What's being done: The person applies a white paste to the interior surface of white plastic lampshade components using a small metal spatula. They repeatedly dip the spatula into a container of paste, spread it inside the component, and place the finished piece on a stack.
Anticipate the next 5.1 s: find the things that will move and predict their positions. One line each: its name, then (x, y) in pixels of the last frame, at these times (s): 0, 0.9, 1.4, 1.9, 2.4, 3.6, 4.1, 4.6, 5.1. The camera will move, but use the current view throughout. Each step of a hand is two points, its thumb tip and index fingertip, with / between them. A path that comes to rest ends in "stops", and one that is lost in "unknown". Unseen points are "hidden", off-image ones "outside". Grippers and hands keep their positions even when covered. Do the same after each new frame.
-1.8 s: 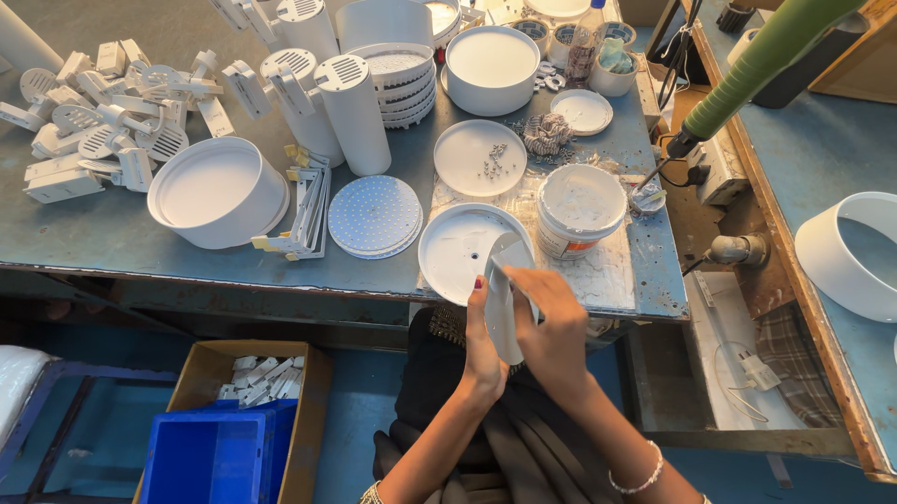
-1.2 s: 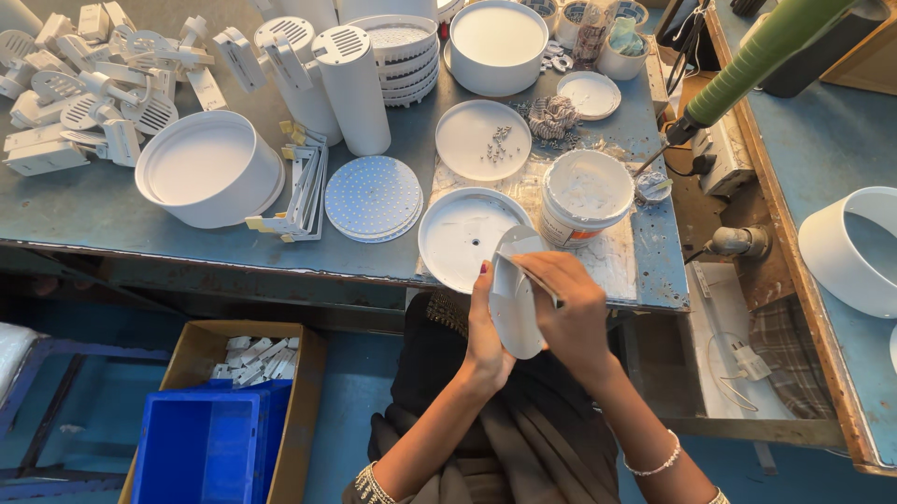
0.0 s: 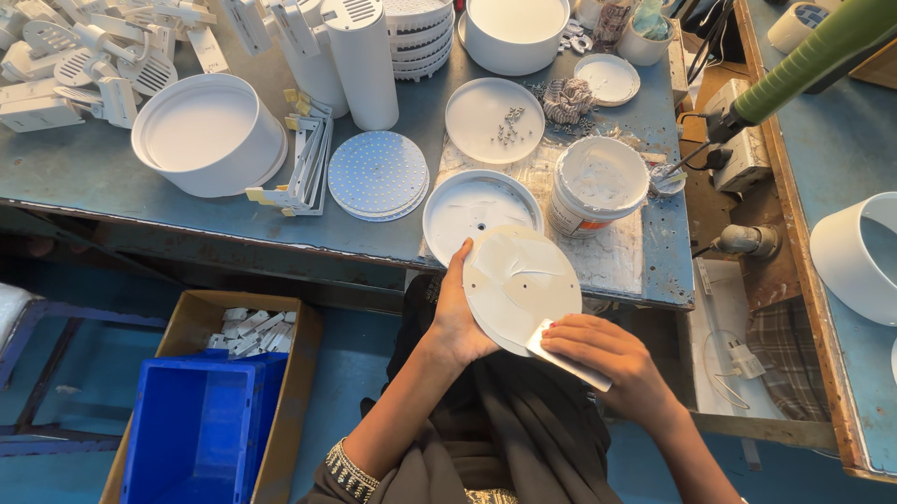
round LED circuit plate: (521, 288) (479, 270) (469, 272) (466, 274) (458, 258) (482, 270) (492, 276) (495, 262) (497, 256)
small flat metal spatula: (566, 357) (700, 193) (593, 173) (602, 175) (567, 211) (533, 314) (541, 267) (552, 271) (528, 305)
left hand: (465, 239)/(527, 238) (414, 241)/(471, 223) (403, 243)/(462, 226) (398, 245)/(457, 227) (382, 249)/(439, 215) (411, 263)/(469, 229) (422, 260)/(480, 233) (424, 252)/(485, 226) (436, 254)/(477, 227)
right hand: (558, 361)/(546, 336) (699, 193)/(708, 181) (582, 176)/(590, 149) (593, 168)/(621, 147) (575, 219)/(563, 195) (547, 324)/(518, 293) (551, 277)/(535, 243) (564, 285)/(550, 259) (530, 312)/(523, 287)

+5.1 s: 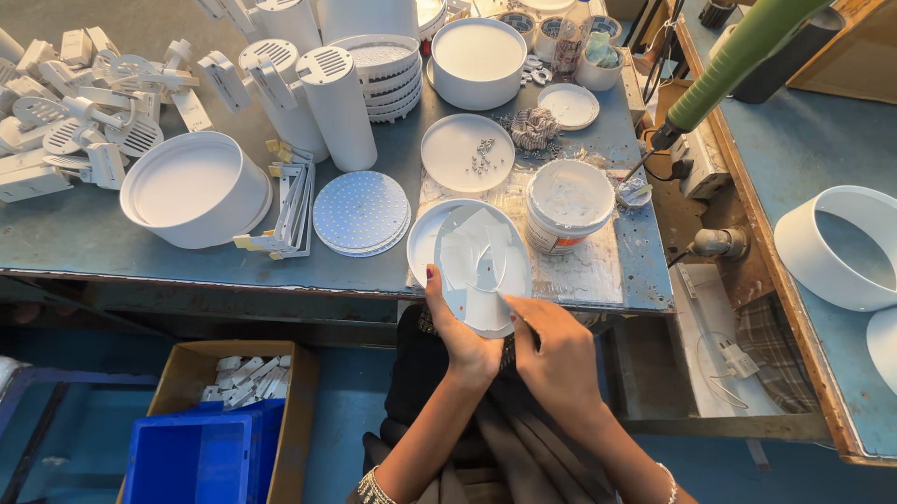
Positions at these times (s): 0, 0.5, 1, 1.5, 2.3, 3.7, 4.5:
round LED circuit plate: (484, 270) (481, 276) (485, 282) (497, 283) (515, 301) (504, 298) (512, 307)
small flat metal spatula: (516, 312) (495, 302) (501, 269) (537, 270) (531, 257) (520, 354) (529, 342)
left hand: (427, 273)/(462, 246) (427, 274)/(467, 248) (428, 276)/(480, 254) (438, 271)/(488, 250) (469, 286)/(518, 274) (451, 266)/(507, 259) (458, 270)/(512, 265)
right hand: (519, 319)/(509, 296) (498, 309)/(482, 284) (516, 268)/(500, 249) (535, 276)/(518, 256) (531, 264)/(525, 245) (520, 362)/(503, 345) (530, 349)/(514, 326)

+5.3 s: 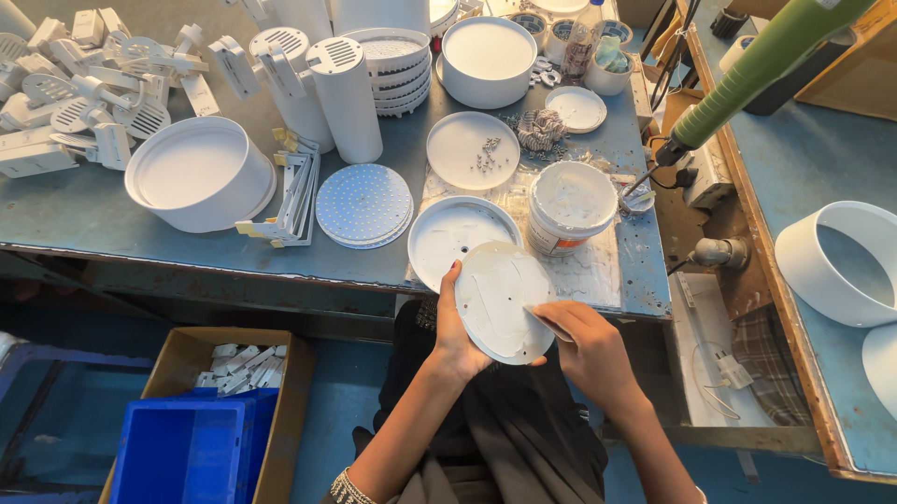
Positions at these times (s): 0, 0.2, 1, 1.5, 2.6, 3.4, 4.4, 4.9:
round LED circuit plate: (505, 302) (513, 303) (512, 312) (509, 294) (471, 247) (467, 250) hidden hidden
small flat metal spatula: (548, 323) (556, 286) (515, 289) (571, 300) (631, 263) (634, 250) (649, 249) (644, 246)
shallow white lamp dish: (461, 241) (461, 241) (461, 241) (461, 241) (461, 241) (480, 230) hidden hidden
left hand: (453, 263)/(506, 258) (462, 269)/(517, 268) (472, 280)/(519, 280) (446, 251)/(503, 246) (497, 284)/(478, 236) (434, 250)/(425, 239) unknown
right hand: (555, 329)/(540, 306) (551, 289)/(541, 271) (518, 295)/(507, 271) (575, 309)/(562, 289) (628, 271)/(635, 256) (634, 256)/(641, 242) (650, 256)/(655, 242) (644, 252)/(649, 238)

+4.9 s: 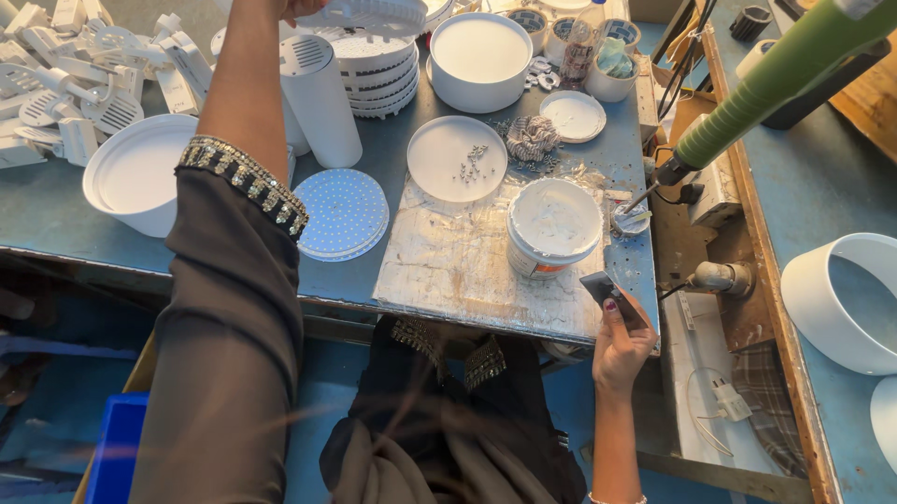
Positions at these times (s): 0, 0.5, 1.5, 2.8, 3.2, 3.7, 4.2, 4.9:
small flat metal spatula: (610, 298) (609, 292) (606, 302) (243, 268) (231, 247) (180, 225) (221, 204) (285, 268)
shallow white lamp dish: hidden (368, 11) (339, 37) stops
white paste tub with orange label: (552, 227) (552, 227) (552, 227) (518, 248) (534, 239) (544, 227) stops
right hand: (609, 305)/(616, 289) (607, 301)/(615, 285) (610, 310)/(617, 297) (470, 310)/(534, 270) (473, 284)/(536, 255) (310, 148)/(321, 132) outside outside

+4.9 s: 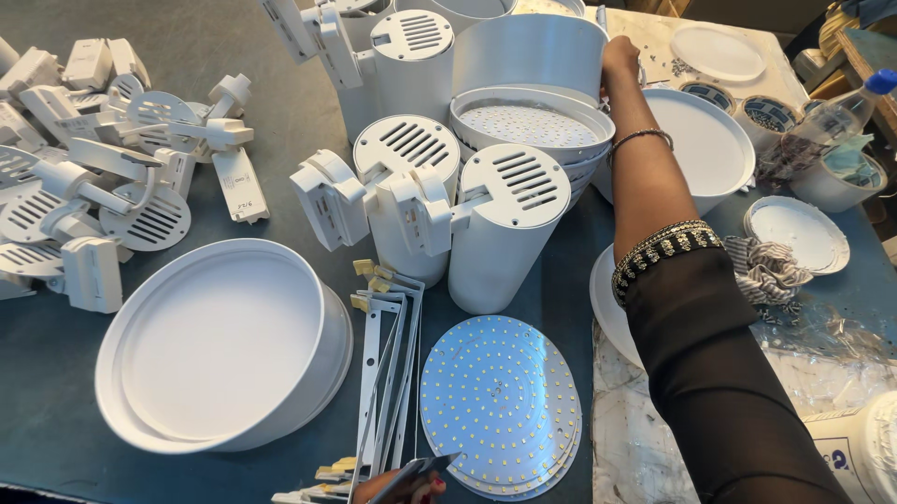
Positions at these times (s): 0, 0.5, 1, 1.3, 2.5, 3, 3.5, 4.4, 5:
small flat metal spatula: (418, 476) (411, 463) outside outside outside hidden hidden outside outside
left hand: (427, 474)/(430, 473) (422, 486)/(429, 483) outside outside outside outside outside outside outside

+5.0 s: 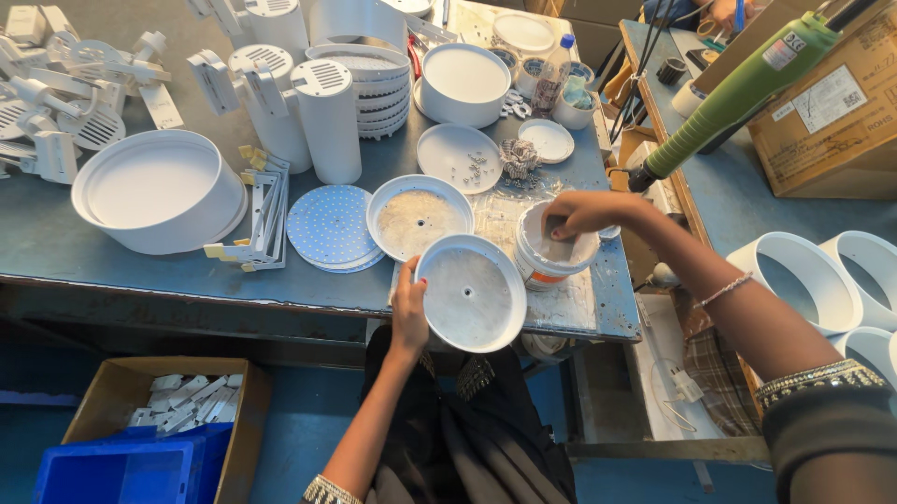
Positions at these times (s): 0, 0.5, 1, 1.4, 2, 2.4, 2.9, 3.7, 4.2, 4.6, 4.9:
small flat metal spatula: (556, 241) (565, 228) (571, 218) (587, 203) (520, 241) (488, 264) (519, 275) (516, 257) (494, 314) (493, 324) (514, 288)
white lamp dish with grey interior: (468, 293) (485, 293) (477, 279) (470, 278) (476, 282) (477, 287) (477, 283) (501, 294) (501, 284) (494, 282) (495, 279)
left hand: (419, 279)/(425, 259) (438, 291)/(435, 268) (432, 267)/(432, 241) (426, 263)/(426, 239) (428, 255)/(434, 243) (428, 258)/(436, 245) (440, 264)/(440, 240) (497, 268)/(495, 233) (494, 250)/(494, 226) (482, 236)/(483, 217) (486, 238)/(484, 217)
right hand: (550, 238)/(541, 235) (548, 219)/(539, 218) (550, 219)/(542, 217) (586, 190)/(580, 185) (540, 254)/(520, 230) (504, 304)/(483, 273) (517, 277)/(515, 273) (505, 264)/(504, 245) (498, 321)/(484, 303) (516, 335)/(496, 324) (525, 301)/(514, 280)

